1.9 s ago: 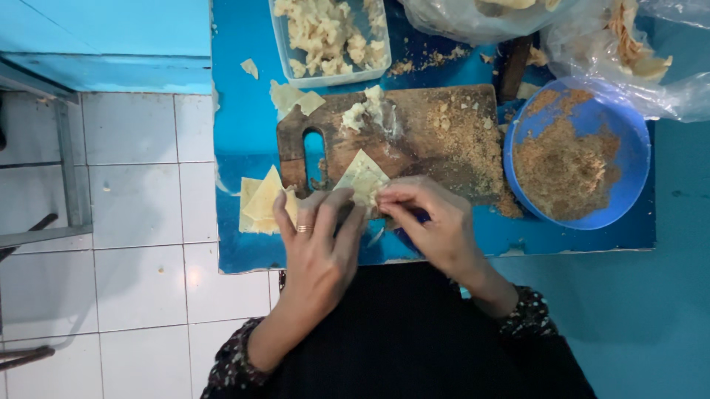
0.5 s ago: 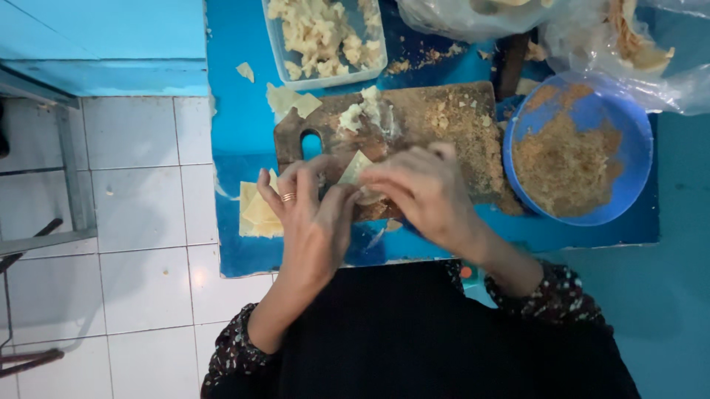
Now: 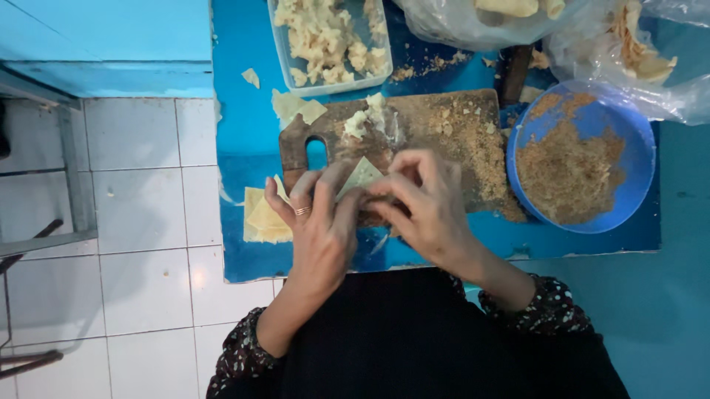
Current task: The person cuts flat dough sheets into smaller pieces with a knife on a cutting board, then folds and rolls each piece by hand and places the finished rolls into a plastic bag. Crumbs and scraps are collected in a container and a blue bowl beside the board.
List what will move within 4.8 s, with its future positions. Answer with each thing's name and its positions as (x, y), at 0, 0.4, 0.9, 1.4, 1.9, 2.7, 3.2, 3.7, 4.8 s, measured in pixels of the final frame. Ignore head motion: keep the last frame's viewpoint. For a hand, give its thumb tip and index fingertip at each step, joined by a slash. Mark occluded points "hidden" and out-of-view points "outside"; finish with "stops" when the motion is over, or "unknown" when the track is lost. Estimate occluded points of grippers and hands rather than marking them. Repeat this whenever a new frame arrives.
small dough wrapper roll: (363, 186) (361, 176) (366, 172) (376, 193) (377, 233) (379, 222) (380, 222) (393, 184) hidden
left hand: (354, 204)/(360, 190) (358, 201)/(349, 180) (362, 201)/(344, 185) (372, 218)/(350, 183) (371, 244)/(366, 227) (379, 231)/(368, 218) (381, 228)/(375, 220) (384, 221)/(352, 185) (349, 200)/(342, 199)
right hand: (371, 206)/(373, 186) (370, 172)/(373, 155) (373, 183)/(381, 146) (385, 204)/(387, 183) (408, 235)/(394, 212) (393, 215)/(382, 207) (382, 220)/(381, 209) (415, 175)/(406, 159) (499, 165)/(522, 149)

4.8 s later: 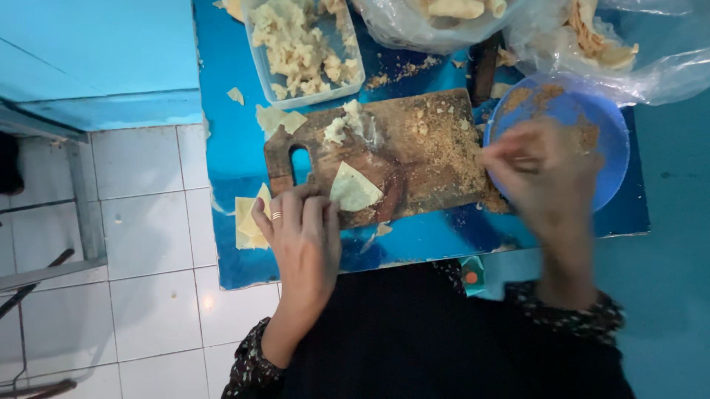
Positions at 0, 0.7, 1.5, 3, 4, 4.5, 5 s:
thin triangular dough wrapper: (354, 188) (356, 189) (353, 187) (351, 187) (342, 179) (344, 180) hidden
yellow triangular dough wrapper: (257, 216) (257, 216) (257, 216) (257, 216) (257, 216) (270, 213) (282, 216)
left hand: (334, 203)/(327, 202) (327, 209)/(334, 192) (345, 201)/(340, 189) (341, 202)/(336, 194) (311, 203)/(304, 174) (249, 218)/(237, 202) (260, 215)/(256, 209)
right hand: (476, 160)/(496, 142) (389, 201)/(384, 187) (375, 195)/(382, 178) (363, 198)/(362, 189) (347, 168)/(349, 150) (347, 189)/(348, 166) (440, 46)/outside

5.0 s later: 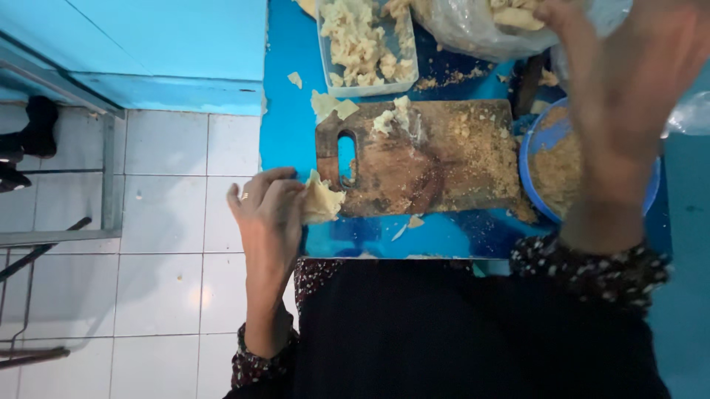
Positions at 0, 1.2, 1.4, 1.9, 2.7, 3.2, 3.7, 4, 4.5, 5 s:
yellow triangular dough wrapper: (319, 197) (418, 203) (393, 190) (389, 182) (389, 182) (389, 182) (389, 182) (389, 182) (394, 184) (398, 183)
left hand: (300, 193)/(298, 186) (364, 206)/(354, 165) (369, 192)/(366, 160) (409, 224)/(394, 191) (406, 225)/(391, 198) (401, 223)/(392, 204) (361, 202)/(353, 192) (357, 198)/(351, 188) (364, 197)/(361, 195) (378, 202)/(384, 182)
right hand: (504, 48)/outside (445, 187)/(433, 177) (397, 177)/(391, 161) (441, 137)/(401, 107) (419, 193)/(393, 157) (551, 183)/(545, 148) (534, 174)/(560, 147) (406, 195)/(411, 174) (421, 198)/(436, 181) (418, 198)/(423, 185)

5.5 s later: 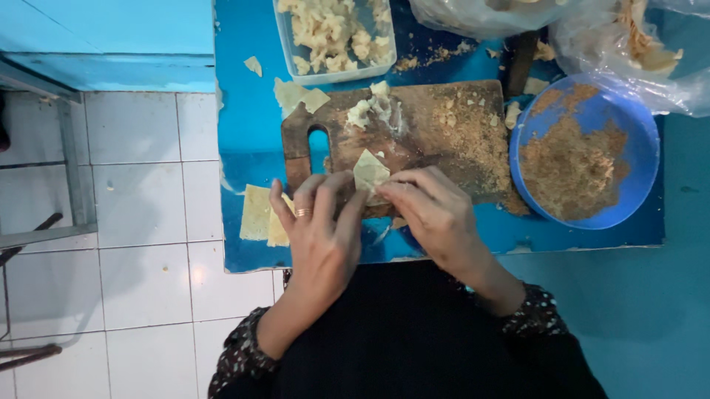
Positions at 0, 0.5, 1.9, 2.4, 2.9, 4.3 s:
speckled dough wrapper: (278, 224) (278, 224) (278, 224) (278, 224) hidden (297, 215)
left hand: (356, 212)/(359, 190) (362, 187)/(353, 182) (355, 178)/(349, 170) (358, 196)/(358, 187) (342, 184)/(333, 156) (259, 217)/(259, 203)
right hand: (387, 200)/(382, 184) (382, 185)/(384, 174) (379, 177)/(386, 164) (380, 192)/(382, 179) (374, 172)/(380, 163) (360, 172)/(356, 149)

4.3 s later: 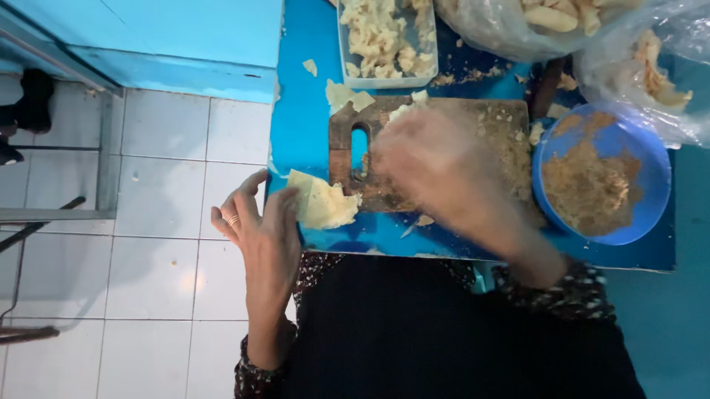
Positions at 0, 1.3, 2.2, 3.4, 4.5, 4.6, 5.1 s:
speckled dough wrapper: (331, 205) (412, 199) (402, 174) (402, 173) (397, 168) (396, 170) (407, 181)
torn dough wrapper piece: hidden hidden hidden (346, 187) (416, 187) (415, 190) (424, 197)
left hand: (295, 203)/(296, 191) (295, 202)/(287, 194) (376, 183)/(391, 164) (314, 194)/(326, 184) (397, 206)/(400, 185) (392, 207)/(397, 184) (401, 213)/(406, 182)
right hand: (399, 166)/(398, 145) (434, 180)/(435, 172) (416, 199)/(421, 177) (416, 195)/(416, 182) (414, 183)/(419, 143) (414, 181)/(419, 144) (454, 141)/(407, 111)

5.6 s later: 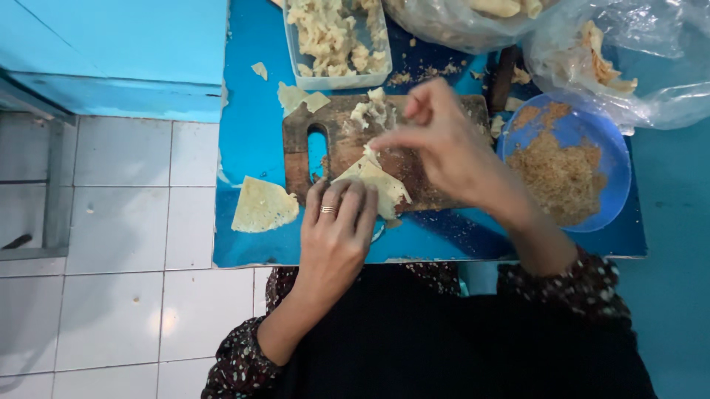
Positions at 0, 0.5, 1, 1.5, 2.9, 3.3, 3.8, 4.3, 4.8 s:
left hand: (366, 219)/(368, 185) (366, 222)/(368, 186) (364, 219)/(368, 184) (347, 216)/(364, 188) (361, 208)/(356, 205) (366, 204)/(367, 192) (364, 222)/(370, 202) (367, 197)/(356, 199) (364, 201)/(362, 193)
right hand: (408, 139)/(371, 145) (410, 186)/(372, 156) (404, 174)/(375, 129) (536, 162)/(525, 151) (422, 192)/(414, 177) (408, 194)/(403, 183) (394, 201)/(390, 187) (384, 194)/(390, 183) (390, 203)/(380, 186)

